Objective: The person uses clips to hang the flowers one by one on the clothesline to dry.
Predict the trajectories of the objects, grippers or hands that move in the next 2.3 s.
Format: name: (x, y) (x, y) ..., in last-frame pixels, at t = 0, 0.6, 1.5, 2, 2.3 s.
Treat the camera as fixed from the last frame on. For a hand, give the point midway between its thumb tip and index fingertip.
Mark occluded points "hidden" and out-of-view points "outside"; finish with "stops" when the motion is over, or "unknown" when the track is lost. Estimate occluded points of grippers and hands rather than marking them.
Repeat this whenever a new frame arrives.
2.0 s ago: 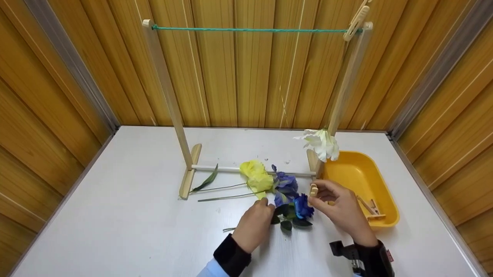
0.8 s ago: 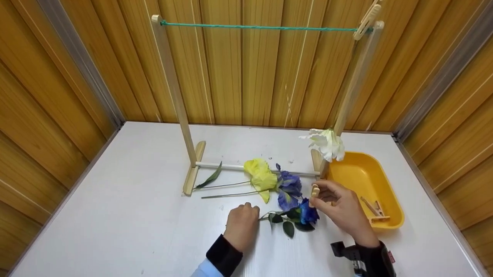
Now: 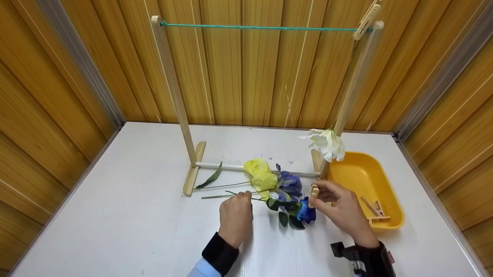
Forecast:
blue rose with green leaves: (294, 210) (285, 216) (277, 207) (269, 203) (271, 193)
beige clothes clip: (314, 192) (314, 191) (317, 185) (323, 168) (327, 152)
left hand: (248, 205) (254, 187) (270, 175) (277, 163) (283, 155)
right hand: (314, 195) (312, 196) (318, 187) (322, 172) (325, 157)

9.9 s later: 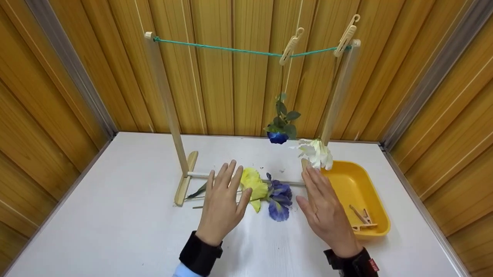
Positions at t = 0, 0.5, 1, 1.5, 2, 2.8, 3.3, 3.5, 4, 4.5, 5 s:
beige clothes clip: (365, 226) (365, 226) (365, 226) (365, 226) (365, 226) hidden hidden hidden (344, 217) (333, 196) (309, 195)
left hand: (250, 181) (259, 191) (264, 198) (272, 204) (287, 205) (318, 213) (324, 219) (324, 220) (325, 220) (316, 212) (299, 205)
right hand: (306, 186) (303, 198) (305, 200) (309, 200) (325, 197) (350, 201) (354, 219) (354, 226) (350, 221) (335, 200) (314, 196)

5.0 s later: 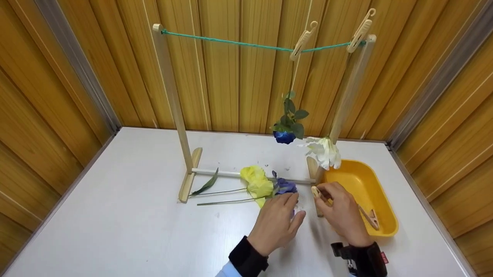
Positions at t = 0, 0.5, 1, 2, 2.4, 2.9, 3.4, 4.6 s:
purple iris with long stem: (283, 187) (283, 187) (283, 187) (283, 187) (283, 187) (288, 194) (290, 196) (300, 195)
beige clothes clip: (318, 194) (302, 200) (301, 201) (309, 196) stops
left hand: (306, 204) (297, 201) (299, 208) (279, 202) (251, 201) (242, 207) (244, 208) (248, 208)
right hand: (321, 196) (306, 200) (301, 201) (305, 200) (310, 198) stops

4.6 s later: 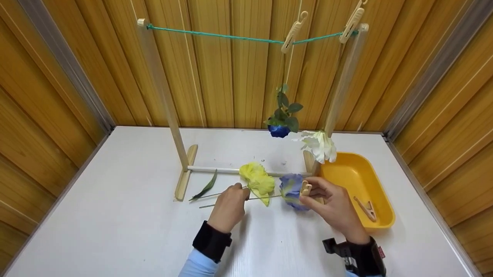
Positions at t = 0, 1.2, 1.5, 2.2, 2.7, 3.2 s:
purple iris with long stem: (291, 192) (295, 221) (295, 219) (289, 217) (266, 233) (264, 224)
beige clothes clip: (305, 189) (301, 191) (301, 192) (298, 192) (297, 192) (294, 180)
left hand: (245, 204) (246, 213) (245, 212) (246, 195) (252, 182) (249, 173)
right hand: (305, 192) (299, 195) (299, 195) (297, 196) (296, 196) (293, 183)

